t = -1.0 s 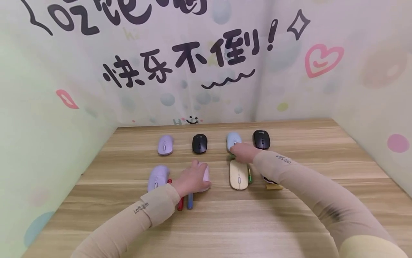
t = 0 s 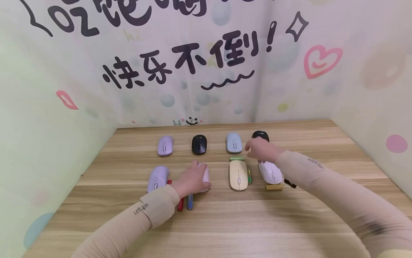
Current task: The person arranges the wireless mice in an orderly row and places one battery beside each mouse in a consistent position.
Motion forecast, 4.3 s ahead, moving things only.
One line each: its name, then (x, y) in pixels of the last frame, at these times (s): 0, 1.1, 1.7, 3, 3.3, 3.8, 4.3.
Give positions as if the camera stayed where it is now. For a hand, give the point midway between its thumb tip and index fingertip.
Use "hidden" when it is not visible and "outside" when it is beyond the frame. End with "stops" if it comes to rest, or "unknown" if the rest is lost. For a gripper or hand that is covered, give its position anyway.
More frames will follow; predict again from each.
green and gold battery: (249, 176) (249, 173) (239, 196) stops
left hand: (208, 176) (208, 176) (209, 176) (208, 176) (199, 170) (174, 185) (182, 186)
right hand: (245, 154) (250, 175) (242, 195) (244, 177) (263, 163) (270, 164) (269, 165)

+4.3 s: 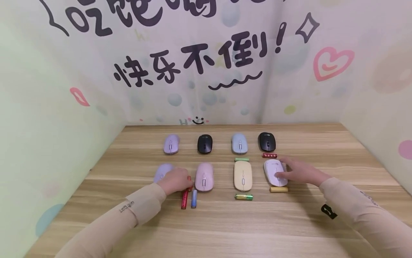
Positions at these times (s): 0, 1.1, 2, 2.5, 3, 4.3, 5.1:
orange battery: (189, 182) (171, 159) stops
red battery: (184, 199) (184, 199) (184, 199) (184, 199) hidden (160, 204) (161, 198)
left hand: (187, 184) (172, 160) (170, 157) (173, 163) (186, 198) (158, 207) (158, 201)

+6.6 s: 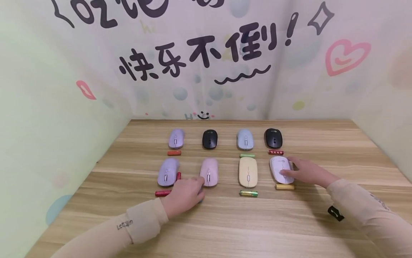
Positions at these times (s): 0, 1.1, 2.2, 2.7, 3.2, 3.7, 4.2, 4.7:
blue battery: hidden (214, 188) (215, 199) (210, 202) stops
red battery with silver end: (179, 176) (179, 176) (179, 176) (183, 175) (187, 174) (191, 173) (193, 152) (214, 151)
left hand: (200, 190) (213, 189) (212, 193) (176, 175) (184, 180) (186, 176) (188, 156) (210, 153)

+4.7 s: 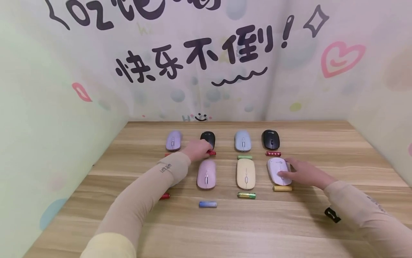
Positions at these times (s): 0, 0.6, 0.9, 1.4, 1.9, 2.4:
left hand: (207, 155) (208, 156) (208, 155) (211, 178) (207, 206) (205, 198)

